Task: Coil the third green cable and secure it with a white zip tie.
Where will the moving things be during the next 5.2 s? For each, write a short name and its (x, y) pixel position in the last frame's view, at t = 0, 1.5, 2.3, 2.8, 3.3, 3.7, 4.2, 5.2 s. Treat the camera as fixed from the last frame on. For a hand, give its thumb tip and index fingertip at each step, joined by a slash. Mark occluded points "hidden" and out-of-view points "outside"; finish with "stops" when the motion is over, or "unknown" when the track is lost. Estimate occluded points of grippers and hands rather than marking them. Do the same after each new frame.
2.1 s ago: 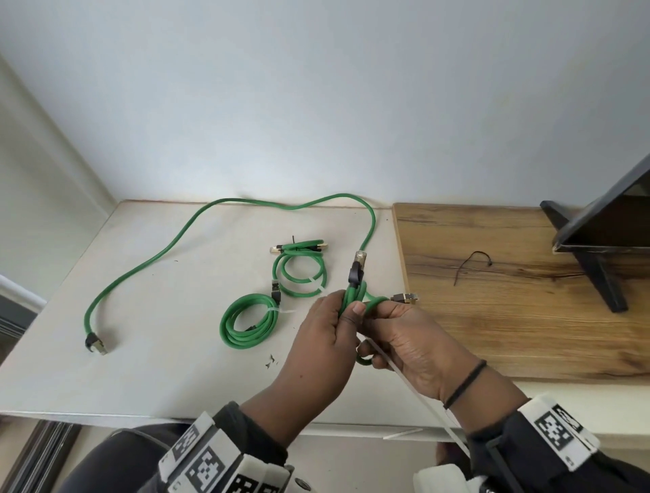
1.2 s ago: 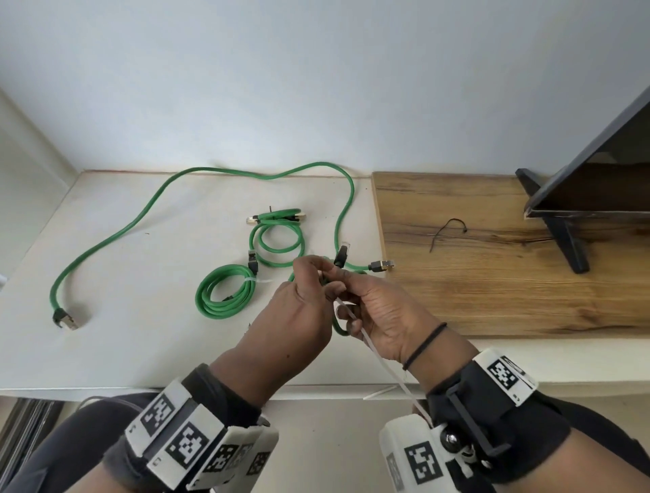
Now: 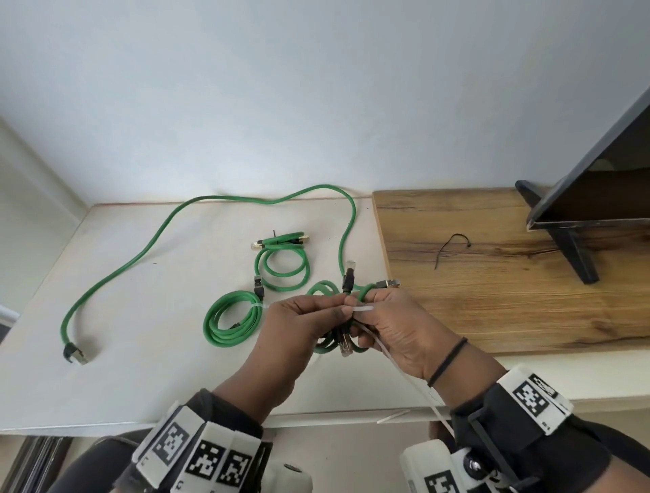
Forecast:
green ethernet cable: (337, 315) (339, 325) (338, 321) (277, 282) (295, 288) (297, 287) (303, 293) (318, 306)
white zip tie: (386, 353) (399, 343) (384, 355) (328, 270) (320, 285) (322, 281) (327, 281) (334, 271)
left hand: (347, 311)/(354, 301) (342, 309)/(339, 307) (356, 324)/(353, 326) (281, 267)/(278, 270) (303, 279)/(295, 279) (303, 280)/(301, 271) (309, 284)/(321, 267) (322, 287)/(336, 273)
right hand: (340, 305)/(336, 309) (352, 273)/(355, 291) (341, 285)/(332, 293) (403, 259)/(384, 240) (357, 279)/(350, 266) (354, 272)/(344, 265) (340, 281)/(338, 255) (349, 262)/(342, 258)

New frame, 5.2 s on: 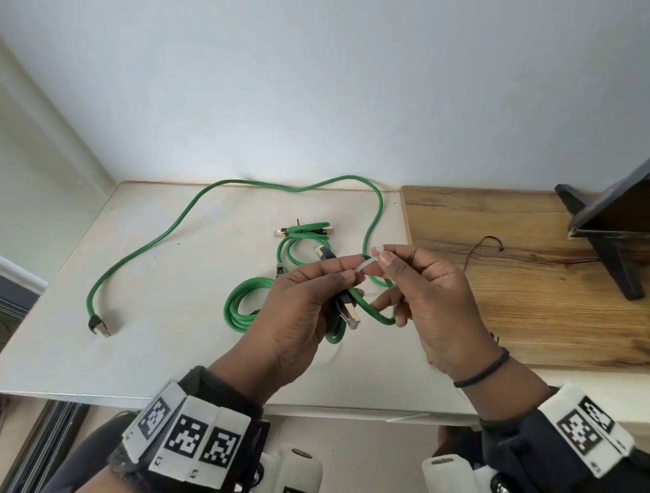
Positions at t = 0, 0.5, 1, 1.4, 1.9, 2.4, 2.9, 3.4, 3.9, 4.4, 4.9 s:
green ethernet cable: (345, 300) (340, 303) (340, 303) (340, 303) (339, 303) (338, 305) (336, 306) (338, 306) (338, 308) (343, 314) (348, 309)
white zip tie: (365, 264) (359, 267) (359, 266) (358, 266) (358, 266) (358, 269) (357, 270) (357, 271) (358, 273) (363, 283) (368, 290)
left hand: (350, 280)/(367, 267) (346, 280)/(358, 267) (343, 280)/(356, 267) (343, 280)/(356, 267) (342, 281)/(356, 267) (344, 284)/(357, 271) (343, 287)/(357, 274) (344, 286)/(357, 273) (344, 288)/(360, 276) (356, 293)/(365, 281) (365, 294)/(378, 282)
right hand: (382, 256)/(374, 252) (373, 267)/(368, 262) (376, 267)/(369, 258) (376, 267)/(367, 258) (376, 268)/(368, 258) (373, 270)/(367, 259) (375, 271)/(368, 263) (375, 269)/(368, 263) (369, 276)/(364, 268) (363, 290)/(360, 284) (374, 282)/(374, 290)

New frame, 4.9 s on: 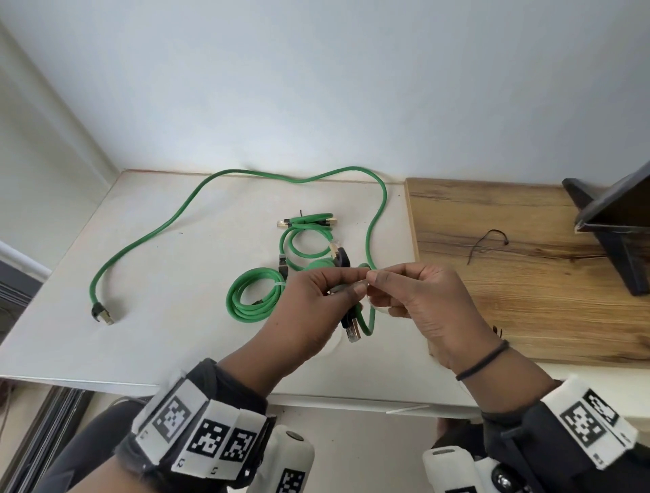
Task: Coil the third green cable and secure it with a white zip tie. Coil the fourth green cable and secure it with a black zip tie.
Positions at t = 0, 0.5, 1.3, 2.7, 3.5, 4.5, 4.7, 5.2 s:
green ethernet cable: (343, 300) (333, 283) (325, 271) (331, 277) (333, 272) (304, 252) (260, 237) (193, 242)
white zip tie: (364, 282) (363, 282) (404, 243) (346, 290) (340, 290) (332, 261) (308, 245) (235, 182)
left hand: (361, 285)/(373, 274) (364, 280)/(370, 280) (340, 270)/(342, 274) (342, 291)/(342, 297) (328, 290)/(336, 291) (299, 244)/(286, 240) (252, 226)/(239, 222) (179, 216)/(181, 218)
right hand: (370, 274)/(370, 281) (370, 271)/(367, 281) (485, 211)/(493, 219) (352, 293)/(389, 318) (349, 287)/(386, 326) (354, 288)/(350, 303) (373, 269)/(370, 257) (370, 279)/(369, 265)

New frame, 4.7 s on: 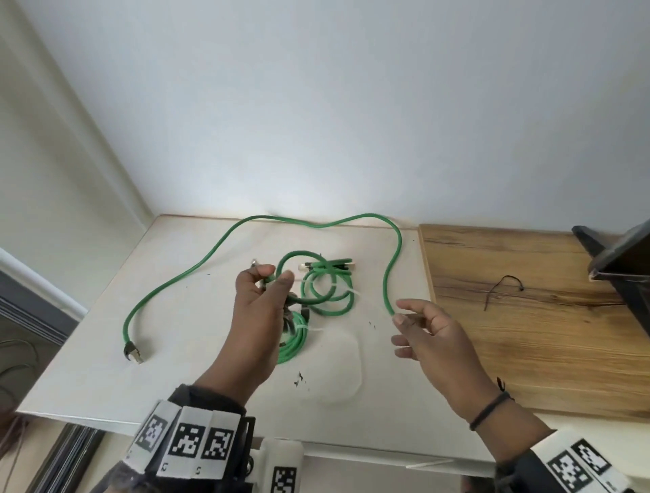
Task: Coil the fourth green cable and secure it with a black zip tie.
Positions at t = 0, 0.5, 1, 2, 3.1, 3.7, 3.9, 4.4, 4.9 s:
green ethernet cable: (295, 285) (224, 284) (238, 288) (214, 316) stops
white zip tie: (330, 288) (261, 227) (264, 256) (243, 275) stops
green ethernet cable: (284, 220) (284, 220) (284, 220) (278, 218) (334, 152) (216, 201) (304, 223) (232, 225) (3, 320)
left hand: (285, 273)/(275, 270) (215, 261)/(216, 263) (249, 279)/(237, 269) (139, 349)/(134, 358) unknown
right hand: (397, 315)/(394, 304) (394, 325)/(393, 311) (382, 337)/(381, 321) (380, 344)/(379, 328) (313, 140)/(312, 130) unknown

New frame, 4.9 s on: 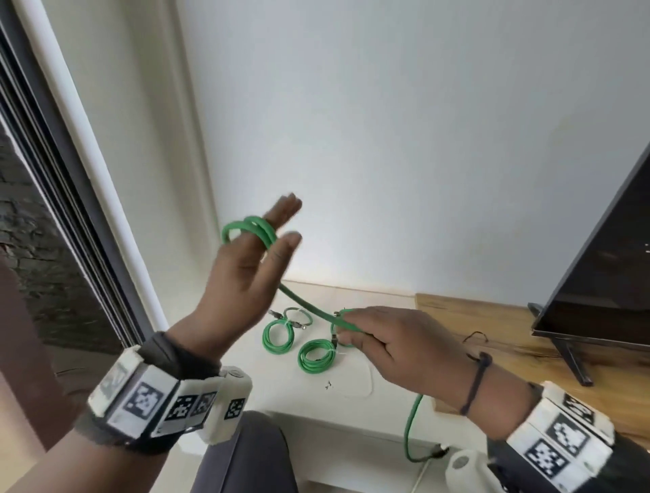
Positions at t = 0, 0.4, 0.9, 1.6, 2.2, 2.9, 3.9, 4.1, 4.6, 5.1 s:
green ethernet cable: (279, 280) (363, 321) (316, 247) (381, 323) (303, 273) (361, 365) (373, 341) (373, 338) (368, 332) (366, 309)
left hand: (292, 237)/(300, 206) (386, 337)/(379, 359) (334, 217)/(361, 196) (407, 326)/(401, 371) (313, 242)/(338, 247) (386, 318)/(376, 382) (370, 286)/(367, 329) (369, 280)/(366, 322) (371, 283)/(363, 322) (358, 268)/(360, 308)
right hand: (345, 335)/(334, 325) (381, 278)/(373, 272) (357, 316)/(342, 309) (402, 287)/(388, 284) (352, 347)/(337, 338) (369, 339)/(364, 322) (401, 303)/(384, 311) (411, 334)/(390, 318) (378, 314)/(377, 299) (374, 308)/(363, 298)

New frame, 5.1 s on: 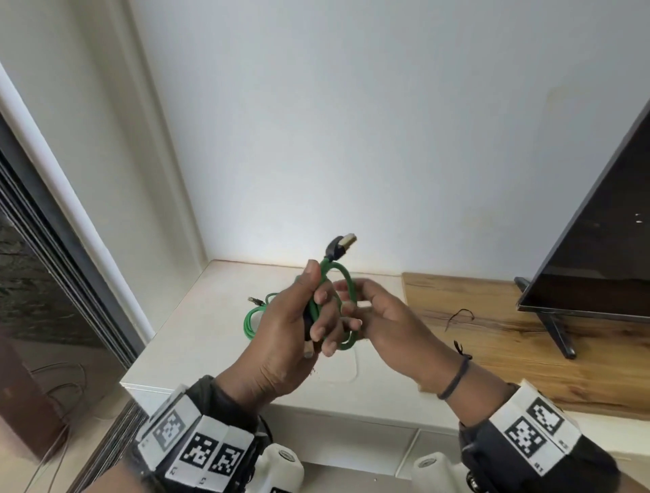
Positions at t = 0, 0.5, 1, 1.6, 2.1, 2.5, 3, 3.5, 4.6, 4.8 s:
green ethernet cable: (333, 303) (336, 332) (360, 362) (384, 360) (353, 336) (350, 329) (347, 334) (348, 331) (348, 331) (344, 328)
black zip tie: (459, 312) (459, 312) (459, 312) (459, 312) (444, 319) (383, 303) (361, 334) stops
left hand: (318, 261)/(321, 306) (351, 295)/(340, 343) (366, 303)/(359, 359) (390, 327)/(386, 348) (344, 314)/(348, 329) (342, 306)/(349, 323) (352, 318)/(348, 336) (344, 314)/(341, 331) (348, 315)/(350, 333) (344, 309)/(346, 329)
right hand: (341, 302)/(330, 291) (342, 329)/(334, 345) (363, 302)/(330, 321) (381, 299)/(377, 332) (453, 316)/(446, 318) (387, 312)/(386, 316) (353, 339)/(352, 342) (354, 340)/(355, 340) (351, 339)/(348, 343) (352, 343)/(351, 345)

